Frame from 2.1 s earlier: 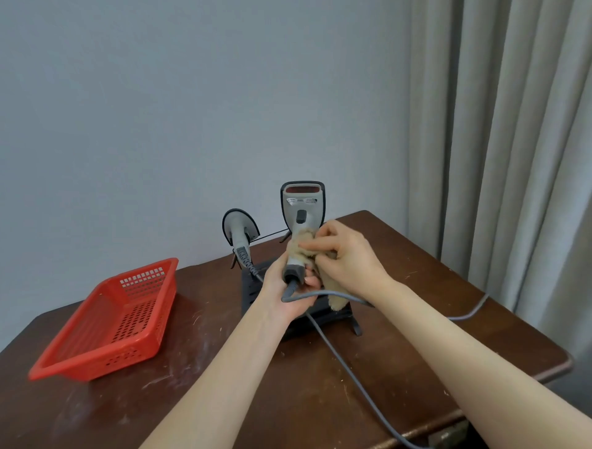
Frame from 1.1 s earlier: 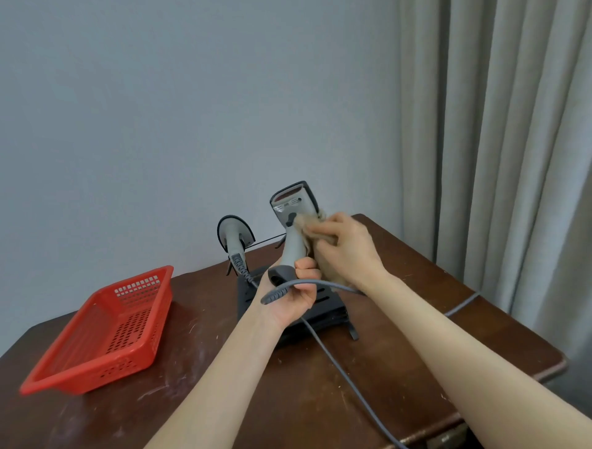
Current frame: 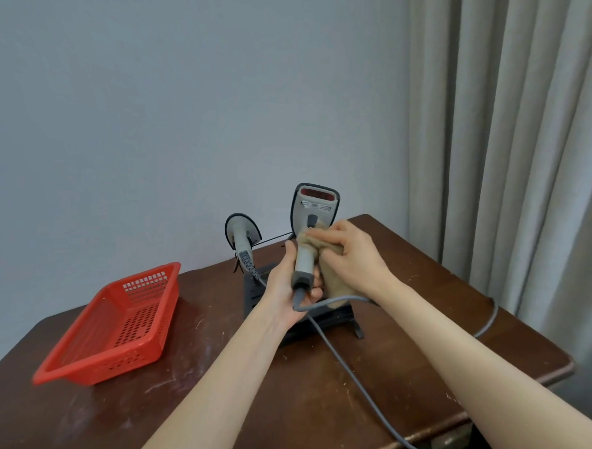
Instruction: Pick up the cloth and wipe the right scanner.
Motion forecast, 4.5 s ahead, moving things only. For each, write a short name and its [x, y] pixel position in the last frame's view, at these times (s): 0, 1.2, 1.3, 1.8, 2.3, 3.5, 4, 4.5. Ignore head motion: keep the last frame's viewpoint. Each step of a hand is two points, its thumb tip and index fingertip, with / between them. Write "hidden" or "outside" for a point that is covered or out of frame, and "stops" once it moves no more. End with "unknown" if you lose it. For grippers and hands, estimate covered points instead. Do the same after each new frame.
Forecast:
grey barcode scanner with black base: [308, 230] [290, 229] [288, 230] [297, 252] [311, 257] [320, 261] [319, 258] [316, 257]
beige cloth: [327, 268] [338, 251] [338, 248] [360, 232] [352, 233] [350, 233] [345, 233] [346, 237]
left hand: [289, 239]/[320, 254] [299, 235]/[309, 240] [298, 235]/[308, 241] [305, 262]/[318, 257] [305, 257]/[335, 268] [315, 260]/[338, 278] [314, 257]/[335, 274] [311, 254]/[330, 272]
right hand: [326, 248]/[301, 232] [345, 255]/[331, 247] [345, 250]/[337, 244] [355, 205]/[361, 200] [341, 221]/[337, 204] [357, 230]/[340, 217] [353, 228]/[331, 216] [342, 230]/[323, 218]

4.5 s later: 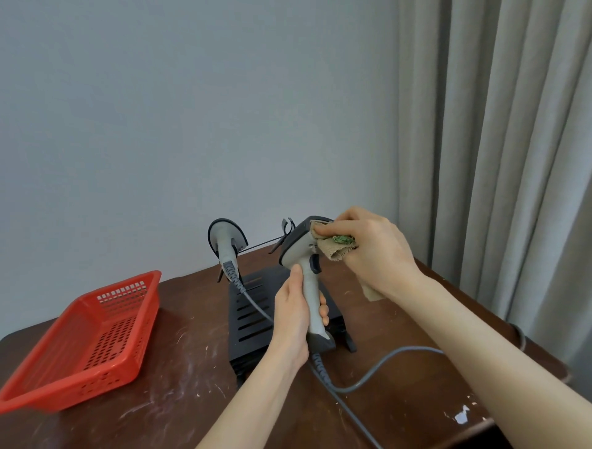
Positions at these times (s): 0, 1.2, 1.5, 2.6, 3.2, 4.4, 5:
beige cloth: [337, 247] [334, 245] [343, 246] [350, 242] [343, 247] stops
left hand: [300, 264]/[319, 283] [301, 265]/[326, 286] [301, 264]/[324, 287] [299, 264]/[316, 284] [304, 263]/[324, 283] [303, 272]/[329, 292] [299, 266]/[323, 284]
right hand: [333, 240]/[312, 227] [337, 236]/[310, 226] [343, 235]/[316, 228] [353, 234]/[341, 229] [335, 244]/[318, 228] [338, 238]/[318, 224] [342, 238]/[320, 223]

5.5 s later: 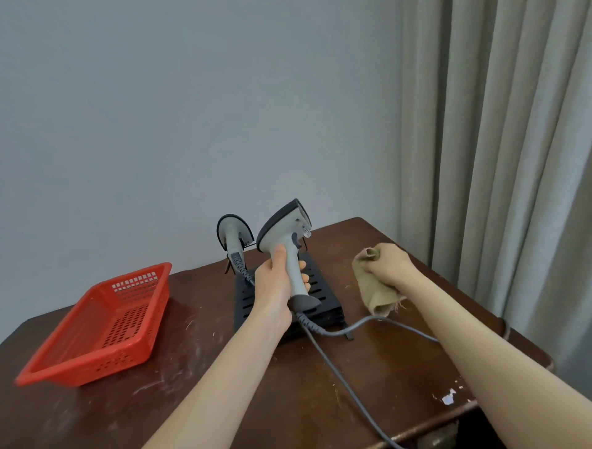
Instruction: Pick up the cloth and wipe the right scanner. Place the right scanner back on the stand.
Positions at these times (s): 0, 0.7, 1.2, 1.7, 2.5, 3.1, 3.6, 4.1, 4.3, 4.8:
grey barcode scanner with black base: [288, 244] [288, 215] [297, 187] [297, 196] [287, 204] [285, 208] [284, 209] [283, 215] stops
beige cloth: [374, 284] [366, 320] stops
left hand: [281, 245]/[298, 257] [298, 231]/[306, 227] [281, 209]/[288, 200] [307, 255]/[277, 243] [299, 252]/[285, 250] [298, 252]/[286, 253] [298, 253]/[287, 253] [294, 256]/[287, 253] [295, 254]/[285, 252] [292, 259]/[283, 251]
right hand: [366, 262]/[368, 262] [297, 214]/[303, 221] [299, 199]/[299, 209] [305, 203]/[304, 231] [294, 210]/[299, 229] [292, 210]/[292, 208] [292, 216]/[297, 222] [291, 223]/[297, 230] stops

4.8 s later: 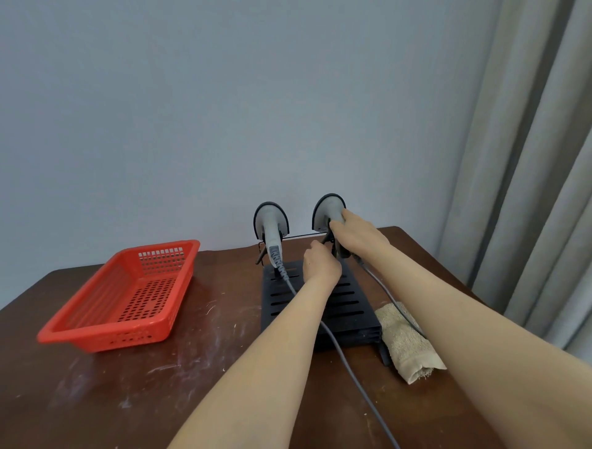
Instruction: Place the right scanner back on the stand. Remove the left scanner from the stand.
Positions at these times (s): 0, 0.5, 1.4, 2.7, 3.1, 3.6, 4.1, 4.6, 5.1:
grey barcode scanner with black top: [272, 231] [272, 231] [272, 231] [265, 221] [277, 206] [316, 213] [308, 254] [307, 273] [322, 277]
left hand: [329, 262]/[320, 250] [319, 259]/[310, 247] [239, 216]/[252, 237] [273, 262]/[269, 263] [279, 263]/[264, 256] [239, 212]/[238, 211] [267, 219]/[280, 228] [277, 235]/[282, 238] [207, 255]/[234, 262]
right hand: [337, 222]/[338, 230] [337, 222]/[340, 228] [301, 218]/[301, 210] [260, 238]/[274, 249] [274, 222]/[285, 240] [328, 233]/[312, 247] [334, 296]/[318, 311] [300, 259]/[275, 296] [311, 271]/[305, 298]

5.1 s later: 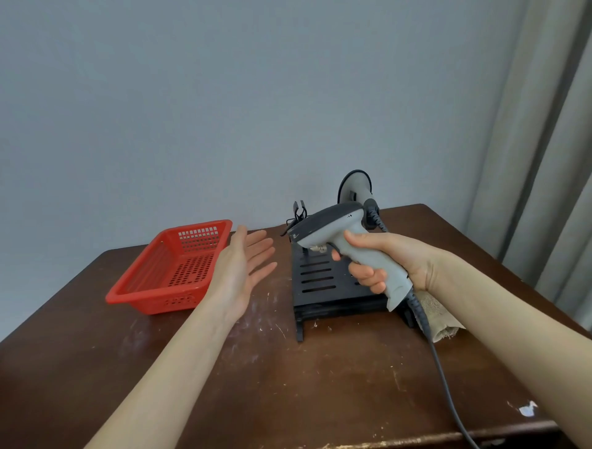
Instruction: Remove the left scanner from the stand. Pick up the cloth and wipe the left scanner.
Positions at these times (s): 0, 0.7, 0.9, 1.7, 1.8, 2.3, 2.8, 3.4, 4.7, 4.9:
grey barcode scanner with black top: [350, 241] [349, 242] [343, 240] [338, 241] [338, 241] [337, 240] [337, 241] [333, 241] [339, 219] [344, 222]
left hand: [245, 226]/[268, 232] [240, 237]/[262, 243] [234, 230]/[271, 238] [233, 225]/[284, 232] [233, 225]/[283, 232] [232, 225]/[285, 234] [230, 223]/[282, 232] [227, 221]/[282, 230] [353, 211]/[354, 216] [353, 211]/[357, 217]
right hand: [340, 234]/[335, 259] [337, 237]/[332, 262] [334, 237]/[320, 264] [326, 242]/[324, 264] [326, 241]/[324, 264] [326, 237]/[311, 262] [324, 241]/[323, 263] [320, 242]/[309, 266] [368, 206]/[375, 205] [422, 256]/[431, 258]

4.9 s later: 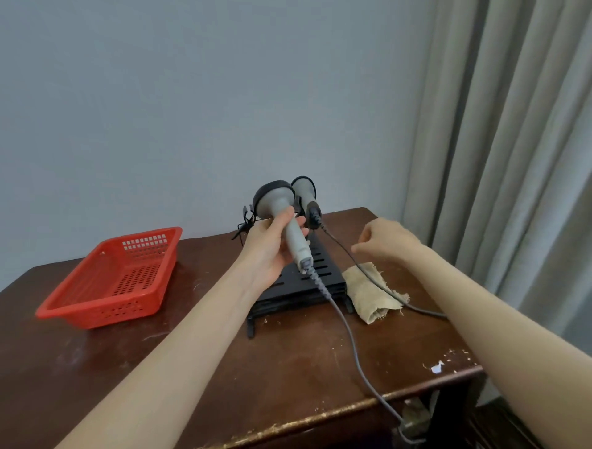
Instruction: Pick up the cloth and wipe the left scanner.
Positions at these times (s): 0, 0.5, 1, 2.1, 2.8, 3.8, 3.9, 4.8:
grey barcode scanner with black top: [287, 220] [284, 224] [279, 229] [271, 229] [263, 230] [270, 226] [269, 226] [258, 232]
beige cloth: [372, 293] [371, 294] [357, 245] [297, 201] [286, 232] [289, 218] [288, 218] [270, 225]
left hand: [294, 211]/[299, 216] [297, 220]/[298, 227] [291, 226]/[294, 232] [275, 227]/[283, 227] [257, 218]/[275, 225] [258, 214]/[281, 224] [256, 210]/[284, 223] [242, 222]/[268, 225]
right hand: [357, 249]/[365, 251] [354, 279]/[371, 274] [356, 224]/[364, 223] [302, 200]/[290, 185] [266, 232]/[265, 224] [268, 207]/[267, 201] [266, 209]/[264, 205] [250, 219]/[248, 216]

